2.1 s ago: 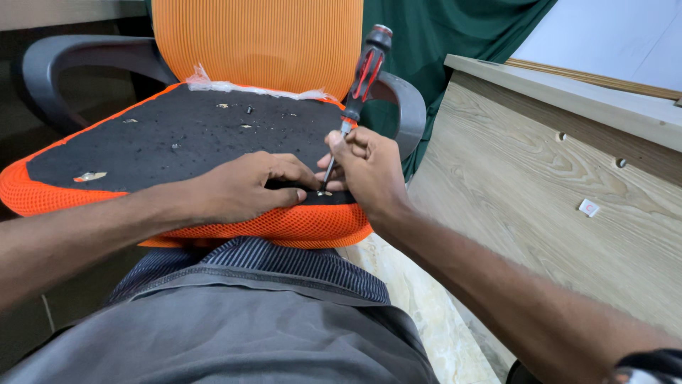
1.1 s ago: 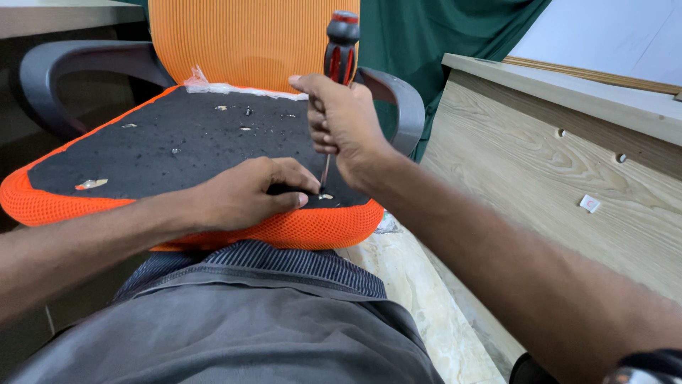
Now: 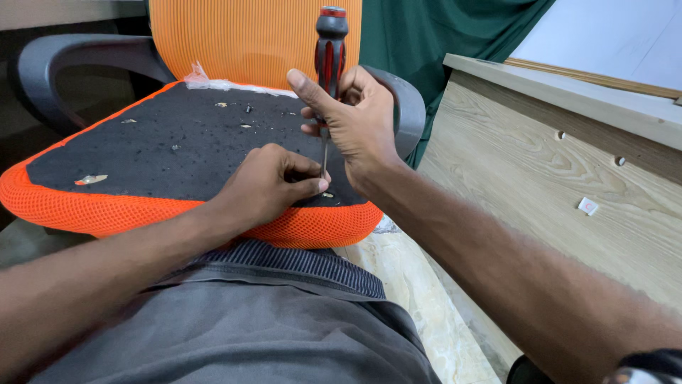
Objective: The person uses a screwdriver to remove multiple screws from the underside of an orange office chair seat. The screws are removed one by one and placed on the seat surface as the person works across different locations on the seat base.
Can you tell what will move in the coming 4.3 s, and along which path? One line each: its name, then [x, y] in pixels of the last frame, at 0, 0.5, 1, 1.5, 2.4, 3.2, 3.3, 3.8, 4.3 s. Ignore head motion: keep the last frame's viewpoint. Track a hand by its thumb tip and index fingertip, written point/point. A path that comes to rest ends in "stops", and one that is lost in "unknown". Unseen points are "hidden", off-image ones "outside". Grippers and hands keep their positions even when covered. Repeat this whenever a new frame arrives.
red and black screwdriver: [328, 91] [325, 83] [345, 95] [339, 89] [327, 87] [328, 88] [326, 88] [332, 86] [346, 55]
small metal screw: [325, 193] [323, 188] [319, 192] [319, 191] [315, 192] [315, 194] [314, 194] [313, 191] [324, 158]
left hand: [323, 183]/[323, 178] [330, 178]/[323, 184] [325, 171]/[331, 179] [321, 175]/[324, 180] [318, 176]/[321, 182] [318, 178]/[322, 183] [319, 176]/[323, 182] [318, 235]/[317, 176] [325, 193]/[318, 151]
right hand: [297, 79]/[325, 95] [321, 80]/[315, 82] [341, 103]/[338, 95] [335, 96]/[329, 90] [331, 93]/[317, 90] [324, 98]/[319, 89] [330, 96]/[316, 91] [320, 94]/[315, 89] [334, 63]/[330, 52]

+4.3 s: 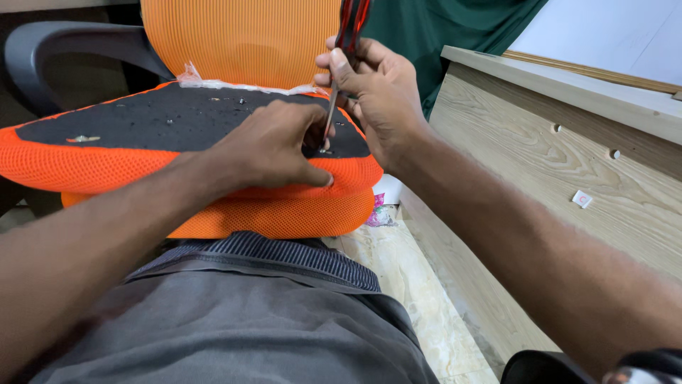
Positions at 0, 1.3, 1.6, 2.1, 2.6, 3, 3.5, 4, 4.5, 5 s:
red and black screwdriver: [345, 45] [348, 69] [349, 68] [340, 66] [361, 74] [364, 76] [362, 76] stops
small metal screw: [324, 147] [328, 164] stops
left hand: [325, 181]/[317, 140] [320, 167]/[325, 156] stops
right hand: [334, 53]/[330, 42] [343, 80]/[334, 80] [337, 80]/[331, 85] [338, 80]/[330, 79] [334, 87]/[338, 85] [347, 83]/[346, 89] [346, 83]/[345, 80] [343, 80]/[342, 74] [343, 84]/[346, 80] [349, 84]/[343, 77]

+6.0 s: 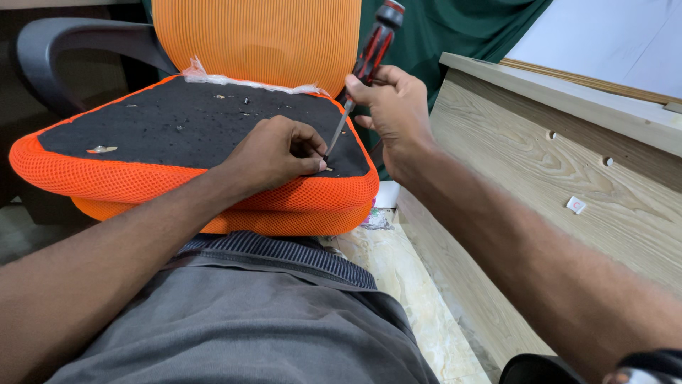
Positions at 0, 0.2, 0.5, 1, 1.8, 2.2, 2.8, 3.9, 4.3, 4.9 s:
red and black screwdriver: [361, 77] [367, 80] [361, 71] [369, 76] [367, 71] [416, 19] [386, 171] [393, 174] [397, 164] [418, 126]
orange seat cushion with black underside: [198, 138] [199, 137] [200, 138] [200, 136] [196, 138] [220, 133] [211, 139] [201, 144] [202, 141] [220, 143]
orange mesh office chair: [256, 51] [256, 51] [256, 51] [256, 51] [256, 51] [256, 51] [256, 51] [256, 51] [256, 51] [244, 40]
left hand: [321, 166]/[322, 154] [320, 167]/[322, 156] [321, 168]/[323, 156] [335, 182]/[323, 156] [327, 158]/[320, 154] [114, 126]/[112, 113] [79, 129]/[77, 156] [58, 155]/[68, 163] [56, 107]/[54, 126] [53, 75]/[24, 75]
right hand: [352, 83]/[354, 78] [351, 83]/[354, 79] [348, 78]/[348, 79] [354, 76]/[351, 76] [352, 75]/[348, 72] outside/[403, 6] [369, 142]/[359, 166] [360, 157]/[370, 171] [374, 137]/[378, 157] [401, 100]/[399, 117]

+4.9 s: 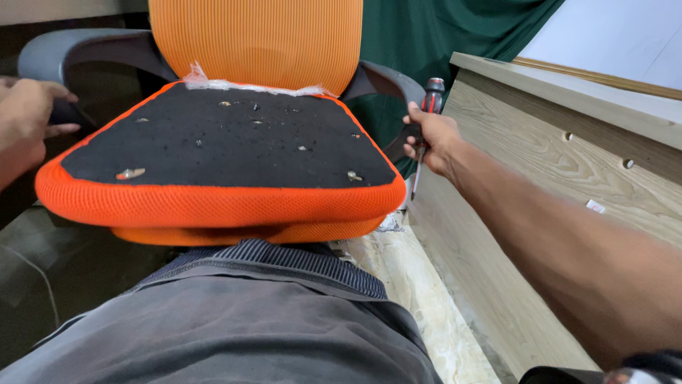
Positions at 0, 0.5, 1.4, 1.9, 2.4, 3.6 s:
red and black screwdriver: [426, 130] [438, 140] [399, 95] [393, 93] [421, 106] [385, 97]
orange mesh office chair: [256, 55] [250, 60] [265, 66] stops
small metal screw: [352, 175] [352, 175] [352, 175] [352, 175] [365, 182] [360, 188]
left hand: [69, 92]/[41, 92] [55, 89]/[38, 98] [344, 197]/[349, 183] [352, 189]/[343, 176] [352, 192]/[353, 185] [363, 171]/[367, 178]
right hand: [409, 104]/[407, 121] [421, 115]/[423, 133] [375, 79]/[386, 91] [372, 130]/[371, 131] [384, 144]/[391, 141] [366, 141]/[362, 143]

